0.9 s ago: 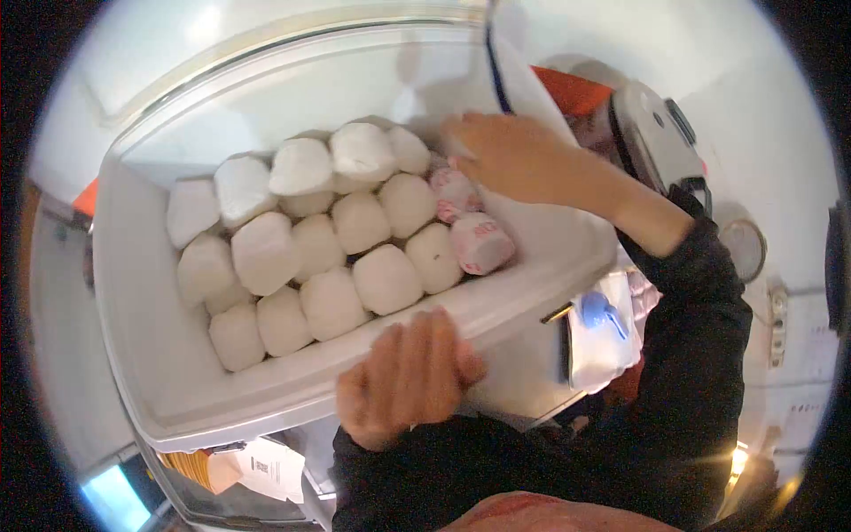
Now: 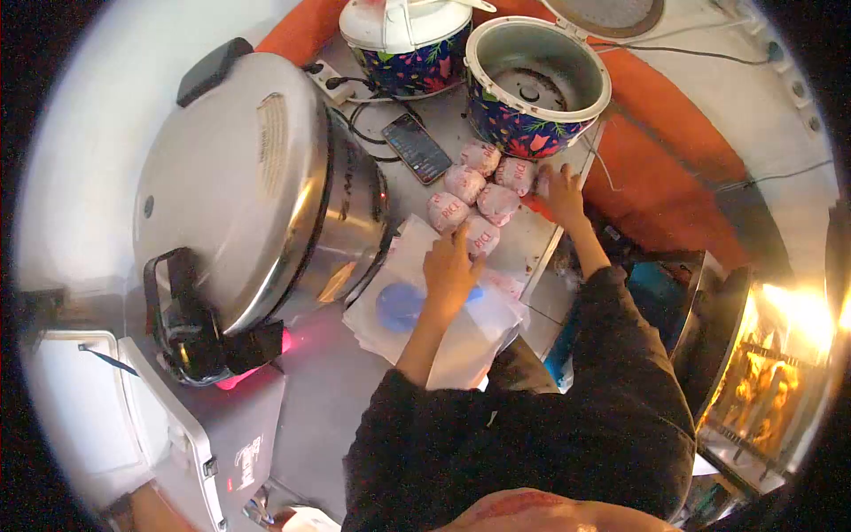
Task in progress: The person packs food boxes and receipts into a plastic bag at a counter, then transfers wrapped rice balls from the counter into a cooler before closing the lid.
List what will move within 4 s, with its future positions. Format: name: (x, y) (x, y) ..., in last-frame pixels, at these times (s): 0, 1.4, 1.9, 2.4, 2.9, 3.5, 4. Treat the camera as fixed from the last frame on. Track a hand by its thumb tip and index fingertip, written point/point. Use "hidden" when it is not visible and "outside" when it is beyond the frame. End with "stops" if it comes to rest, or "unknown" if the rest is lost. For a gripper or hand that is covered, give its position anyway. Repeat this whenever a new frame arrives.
rice ball in red-printed wrapper: (481, 235) (195, 349) hidden hidden hidden hidden hidden
rice ball in red-printed wrapper: (545, 184) (136, 419) (154, 447) hidden hidden hidden hidden
rice ball in red-printed wrapper: (447, 211) (447, 211) (447, 211) (447, 211) (450, 202) (145, 490) hidden
rice ball in red-printed wrapper: (499, 203) (499, 203) (499, 203) (499, 203) (503, 219) (355, 384) (162, 401)
left hand: (476, 258)/(466, 229) (207, 361)/(184, 344) (157, 400)/(153, 390) (310, 463)/(308, 449) (468, 212)/(447, 181) (156, 502)/(128, 471) (198, 429)/(195, 413)
right hand: (541, 197)/(544, 167) (140, 431)/(130, 410) (166, 457)/(160, 446) (505, 241)/(511, 213) (497, 238)/(497, 204) (361, 379)/(335, 328) (169, 411)/(159, 395)

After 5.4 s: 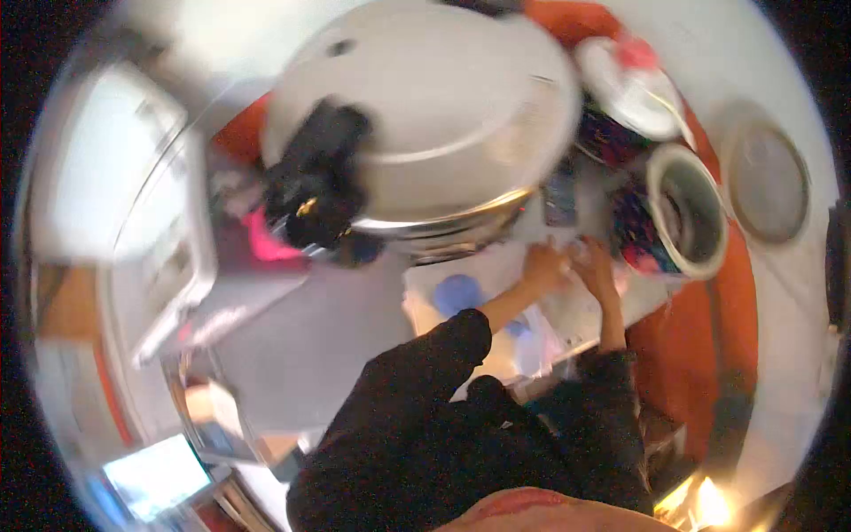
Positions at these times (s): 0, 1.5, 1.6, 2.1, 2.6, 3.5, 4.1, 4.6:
rice ball in red-printed wrapper: hidden (208, 212) (201, 212) (186, 219) hidden hidden hidden hidden
rice ball in red-printed wrapper: (574, 253) (196, 226) stops
rice ball in red-printed wrapper: (614, 272) (614, 272) (614, 272) (614, 272) (609, 271) (126, 238) (190, 196) (190, 196)
left hand: (565, 281)/(569, 251) (213, 218)/(204, 202) (207, 221)/(197, 200) (194, 231)/(184, 207) (191, 225)/(192, 213) (183, 411)/(180, 403) (159, 392)/(166, 388) unknown
right hand: (572, 262)/(584, 238) (169, 314)/(162, 284) (252, 339)/(257, 294) (539, 334)/(545, 310) (609, 274)/(627, 261) (139, 242)/(124, 218) (63, 165)/(54, 154) unknown

